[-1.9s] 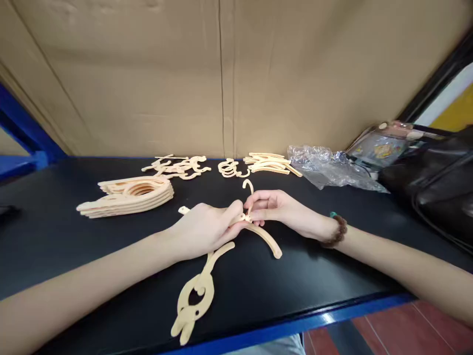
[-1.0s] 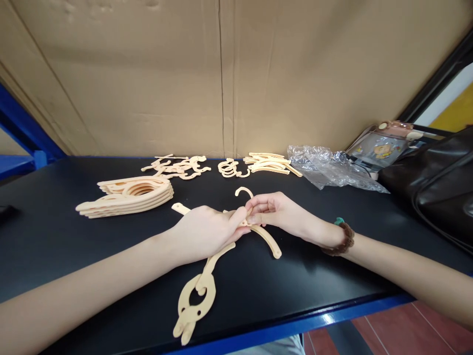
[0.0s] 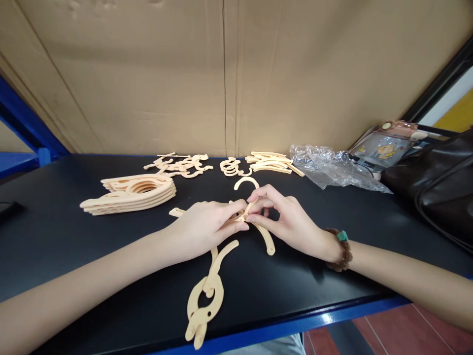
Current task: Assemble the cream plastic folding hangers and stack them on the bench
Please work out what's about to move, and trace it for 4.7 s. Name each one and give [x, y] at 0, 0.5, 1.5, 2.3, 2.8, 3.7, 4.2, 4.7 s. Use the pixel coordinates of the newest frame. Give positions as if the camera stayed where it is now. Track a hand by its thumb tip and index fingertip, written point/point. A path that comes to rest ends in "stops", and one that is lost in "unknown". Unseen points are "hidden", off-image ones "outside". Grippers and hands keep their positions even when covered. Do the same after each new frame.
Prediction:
cream plastic hanger hook: [254, 182] [249, 181] [236, 179] [237, 179] [237, 179] [244, 186] [246, 190] [247, 189]
curved cream hanger arm: [180, 213] [225, 210] [214, 210] [214, 211] [210, 216] [207, 227] stops
curved cream hanger arm: [262, 230] [260, 228] [252, 212] [250, 204] [246, 210] [250, 215] stops
left hand: [248, 223]/[245, 221] [244, 209]/[242, 215] [233, 198]/[236, 202] [233, 199]/[235, 205] [236, 200]/[238, 202] [241, 207]/[245, 208] [242, 216]/[247, 214] [240, 218]/[244, 221]
right hand: [248, 218]/[248, 207] [247, 225]/[251, 209] [261, 203]/[257, 211] [256, 213]/[260, 213] [255, 211]/[246, 210] [254, 214]/[257, 220] stops

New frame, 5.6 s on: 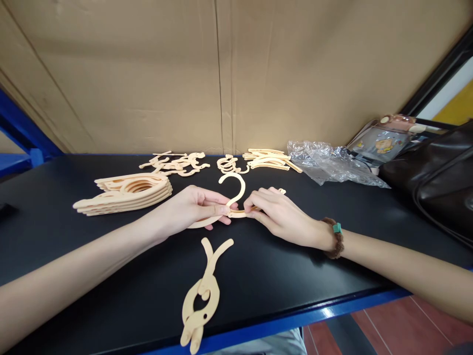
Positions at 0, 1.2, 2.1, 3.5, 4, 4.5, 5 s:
curved cream hanger arm: [204, 223] [202, 222] [195, 220] [198, 225] [199, 227] [200, 229] [196, 229]
left hand: [235, 210]/[238, 210] [235, 212]/[237, 207] [234, 209]/[235, 211] [230, 215]/[237, 218] [234, 221]/[239, 223] [235, 223]/[232, 225] [234, 222]/[230, 223]
right hand: [250, 211]/[251, 217] [251, 209]/[253, 217] [248, 207]/[251, 214] [243, 218]/[245, 217] [243, 222]/[245, 222] stops

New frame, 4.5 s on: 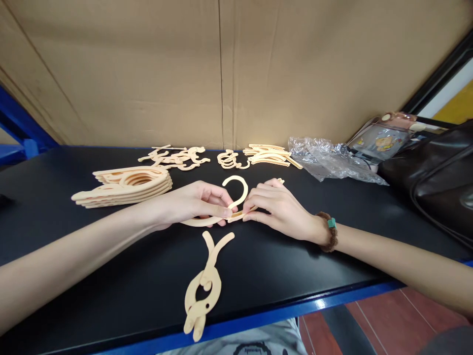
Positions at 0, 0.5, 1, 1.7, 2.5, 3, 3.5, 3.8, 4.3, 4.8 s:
cream plastic hanger hook: [245, 184] [241, 182] [240, 180] [234, 180] [248, 191] [261, 186] hidden hidden hidden hidden
curved cream hanger arm: [202, 222] [198, 222] [197, 221] [220, 203] [239, 213] [253, 204] [262, 211] [261, 213] [264, 213] [262, 209]
curved cream hanger arm: [248, 211] [249, 211] [251, 210] [260, 199] [261, 205] [277, 172] [287, 177] stops
notched cream hanger end piece: [216, 273] [216, 273] [216, 273] [216, 273] [216, 273] [216, 273] [200, 248] [206, 217] [218, 199] [219, 206]
left hand: [236, 216]/[234, 218] [236, 215]/[232, 216] [237, 210]/[235, 213] [227, 208]/[232, 209] [239, 216]/[248, 215] [245, 225]/[235, 225] [230, 218]/[212, 223] [223, 192]/[212, 202] [210, 187]/[205, 184] [225, 206]/[220, 207]
right hand: [244, 216]/[248, 217] [244, 218]/[249, 216] [244, 217]/[250, 216] [253, 206]/[257, 204] [262, 202]/[255, 206] [269, 190]/[272, 193] [252, 221]/[255, 216] [250, 221]/[251, 217] [255, 219]/[252, 209] [252, 212]/[252, 212]

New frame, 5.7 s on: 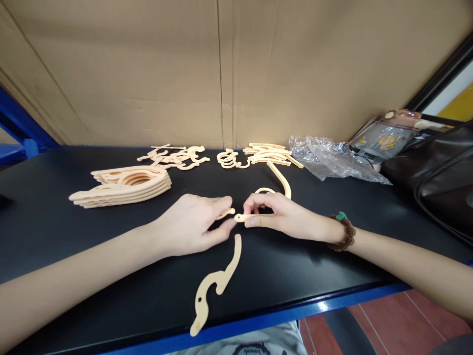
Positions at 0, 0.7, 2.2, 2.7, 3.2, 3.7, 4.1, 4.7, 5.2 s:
cream plastic hanger hook: [265, 189] [263, 190] [258, 179] [260, 184] [261, 183] [258, 182] [256, 182] [253, 181] [242, 199]
curved cream hanger arm: [251, 217] [249, 216] [244, 218] [247, 218] [248, 216] [241, 211] [241, 208] [242, 205] [221, 214]
curved cream hanger arm: [283, 180] [282, 181] [294, 183] [302, 195] [304, 194] [307, 192] [309, 192] [277, 208] [251, 222]
notched cream hanger end piece: [225, 213] [229, 215] [222, 220] [223, 221] [222, 219] [186, 186] [231, 192] [229, 190] [227, 189]
left hand: [233, 219]/[217, 223] [235, 222]/[218, 222] [239, 228]/[211, 223] [239, 227]/[211, 224] [236, 223]/[218, 218] [211, 211]/[222, 214] [234, 217]/[235, 194] [219, 207]/[233, 207] [220, 195]/[230, 194]
right hand: [243, 223]/[248, 223] [240, 221]/[245, 222] [244, 224]/[246, 224] [244, 225]/[245, 221] [244, 224]/[246, 215] [249, 202]/[256, 196] [251, 202]/[256, 196] [256, 195]/[257, 189] [249, 212]/[251, 208]

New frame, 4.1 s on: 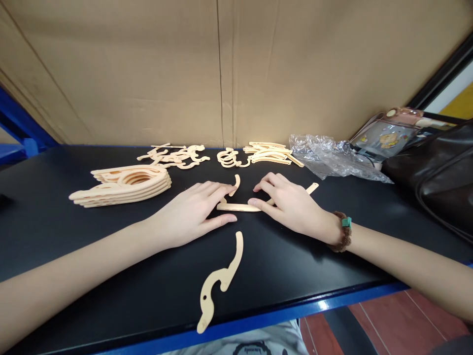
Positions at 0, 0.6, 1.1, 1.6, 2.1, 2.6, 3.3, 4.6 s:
cream plastic hanger hook: [257, 181] [254, 180] [242, 198] [228, 195] [214, 192] [199, 188] [196, 191] [201, 186]
curved cream hanger arm: [242, 207] [242, 204] [221, 213] [204, 199] [187, 184] [180, 187] [179, 191] [182, 186]
curved cream hanger arm: [310, 190] [278, 207] [251, 221] [246, 212] [229, 211] [226, 216] [224, 217] [227, 213]
notched cream hanger end piece: [231, 191] [229, 189] [227, 187] [214, 177] [194, 184] [191, 181] [193, 183] [196, 179]
notched cream hanger end piece: [222, 277] [222, 277] [222, 277] [222, 277] [273, 264] [285, 258] [280, 263] [252, 212]
left hand: [234, 216]/[235, 193] [219, 206]/[233, 206] [221, 194]/[230, 193] [232, 205]/[233, 206] [237, 216]/[233, 206] [228, 221]/[225, 216] [227, 221]/[223, 219] [240, 218]/[222, 220]
right hand: [251, 201]/[256, 195] [257, 194]/[257, 188] [250, 211]/[252, 207] [246, 291]/[228, 254] [255, 228]/[251, 228] [258, 206]/[270, 210] [281, 276]/[278, 270] [253, 217]/[263, 219]

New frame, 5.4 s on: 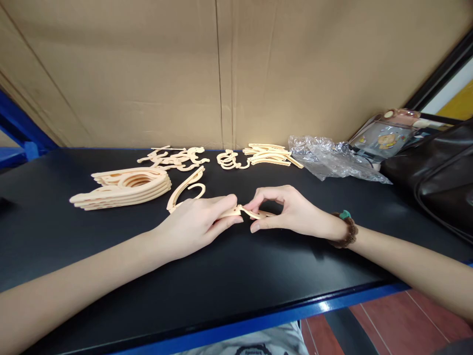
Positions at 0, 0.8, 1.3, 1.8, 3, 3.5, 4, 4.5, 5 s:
cream plastic hanger hook: [200, 185] [197, 185] [199, 186] [207, 185] [212, 187] [214, 188] [216, 190] [240, 193] [252, 202]
curved cream hanger arm: [180, 187] [173, 187] [173, 187] [180, 185] [191, 190] [191, 189] [194, 191] [229, 209] [237, 218]
curved cream hanger arm: [228, 213] [229, 216] [228, 220] [235, 216] [248, 213] [247, 213] [249, 214] [266, 202] [261, 203]
notched cream hanger end piece: [193, 179] [185, 178] [185, 179] [190, 177] [198, 186] [197, 185] [201, 188] [201, 189] hidden
notched cream hanger end piece: [259, 215] [258, 221] [250, 222] [268, 220] [258, 193] [259, 202] [262, 200] [272, 186] hidden
left hand: [240, 218]/[221, 223] [239, 222]/[226, 223] [242, 225]/[227, 224] [238, 222]/[235, 219] [235, 216]/[246, 206] [236, 217]/[243, 199] [225, 219]/[248, 213] [210, 206]/[238, 201] [233, 218]/[246, 200]
right hand: [251, 233]/[250, 216] [253, 234]/[256, 230] [255, 232]/[256, 232] [253, 225]/[256, 217] [276, 208]/[271, 206] [279, 206]/[269, 208] [280, 203]/[273, 207] [283, 191]/[282, 195] [264, 203]/[245, 194]

